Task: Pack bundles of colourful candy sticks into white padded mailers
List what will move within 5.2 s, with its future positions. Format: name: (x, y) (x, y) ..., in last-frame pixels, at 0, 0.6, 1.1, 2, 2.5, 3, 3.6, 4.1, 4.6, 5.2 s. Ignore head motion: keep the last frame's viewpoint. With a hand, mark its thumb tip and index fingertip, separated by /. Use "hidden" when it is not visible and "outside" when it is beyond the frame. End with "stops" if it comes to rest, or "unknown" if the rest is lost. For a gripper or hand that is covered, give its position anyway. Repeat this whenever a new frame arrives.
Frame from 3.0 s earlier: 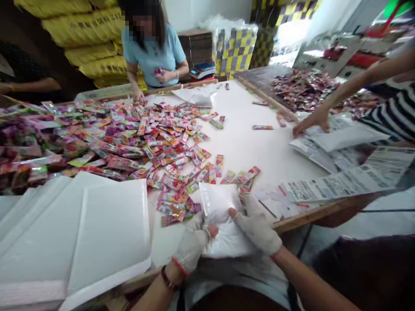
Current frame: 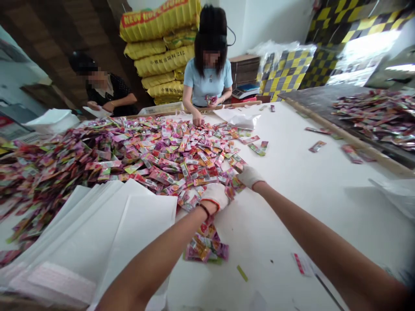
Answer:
bundle of colourful candy sticks: hidden (229, 180) (240, 204) (232, 198) (273, 189) (251, 209) (256, 207) (266, 204) (250, 198) (248, 193)
left hand: (226, 193)/(223, 192) (226, 181)/(225, 177) (235, 225)/(238, 214) (213, 181)/(215, 189) (239, 203)/(240, 199) (236, 220)/(240, 211) (231, 223)/(236, 217) (227, 222)/(233, 220) (226, 221)/(236, 210) (227, 229)/(227, 222)
right hand: (235, 175)/(237, 171) (244, 176)/(245, 176) (248, 210)/(241, 202) (235, 199)/(234, 196) (272, 199)/(268, 191) (259, 217)/(257, 212) (259, 216)/(261, 208) (262, 213)/(267, 216) unknown

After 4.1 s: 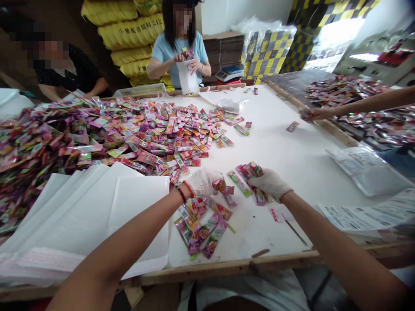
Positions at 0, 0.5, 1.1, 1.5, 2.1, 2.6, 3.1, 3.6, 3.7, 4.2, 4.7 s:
bundle of colourful candy sticks: (250, 174) (236, 170) (234, 167) (222, 178) (243, 211) (261, 215) (240, 222) (230, 208) (236, 206) (240, 211) (241, 213)
white padded mailer: (137, 223) (137, 223) (137, 223) (137, 223) (142, 223) (165, 208) (209, 199) (193, 192) (198, 190) (202, 191) (198, 187)

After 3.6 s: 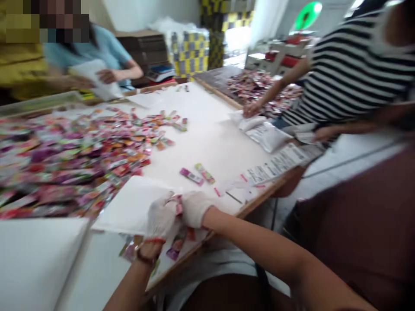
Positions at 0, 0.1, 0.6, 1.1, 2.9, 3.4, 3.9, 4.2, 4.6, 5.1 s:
bundle of colourful candy sticks: (178, 206) (182, 201) (186, 204) (187, 205) hidden (161, 147) (163, 158) (223, 248) (223, 232) hidden
white padded mailer: (135, 207) (140, 203) (143, 201) (138, 200) hidden (165, 178) (164, 167) (194, 222) (196, 217) (206, 220)
left hand: (181, 201)/(184, 201) (183, 201)/(185, 198) (187, 206)/(185, 198) (185, 200)/(185, 197) unknown
right hand: (181, 213)/(183, 208) (181, 215)/(183, 209) (183, 217)/(188, 203) (187, 210)/(189, 200) unknown

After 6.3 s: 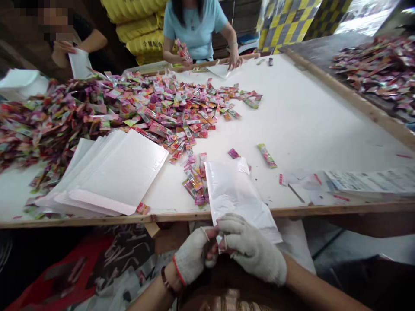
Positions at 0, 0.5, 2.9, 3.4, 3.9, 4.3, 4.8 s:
white padded mailer: (238, 199) (343, 111) stops
left hand: (218, 228)/(218, 240) (198, 230)/(206, 218) (233, 138)/(230, 136) (225, 178)/(224, 162) (192, 167)/(192, 152) (214, 139)/(210, 144) unknown
right hand: (226, 248)/(221, 251) (309, 238)/(293, 227) (226, 154)/(228, 146) (239, 175)/(236, 159) (292, 160)/(292, 152) (268, 153)/(265, 154) (275, 156)/(269, 152)

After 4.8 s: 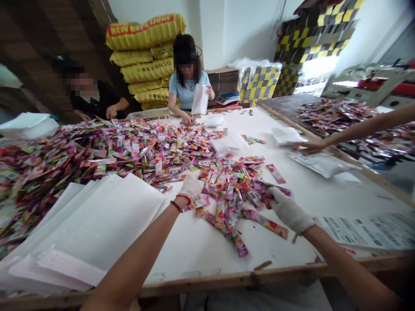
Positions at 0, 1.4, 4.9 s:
right hand: (268, 201)/(262, 196) (223, 186)/(217, 184) (225, 182)/(227, 180)

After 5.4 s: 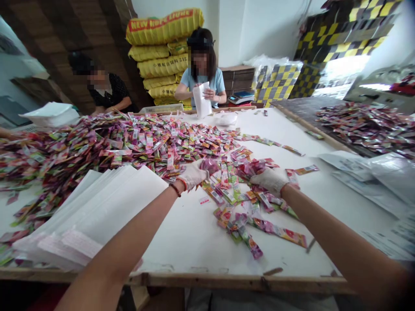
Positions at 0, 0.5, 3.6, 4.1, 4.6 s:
bundle of colourful candy sticks: (209, 167) (222, 193) (231, 245) (226, 240) (226, 245)
white padded mailer: (120, 212) (120, 212) (197, 217) (190, 220) (188, 221)
left hand: (209, 171)/(209, 166) (212, 200)/(216, 198) (222, 222)/(225, 226) (219, 223)/(222, 229) (217, 228)/(220, 234)

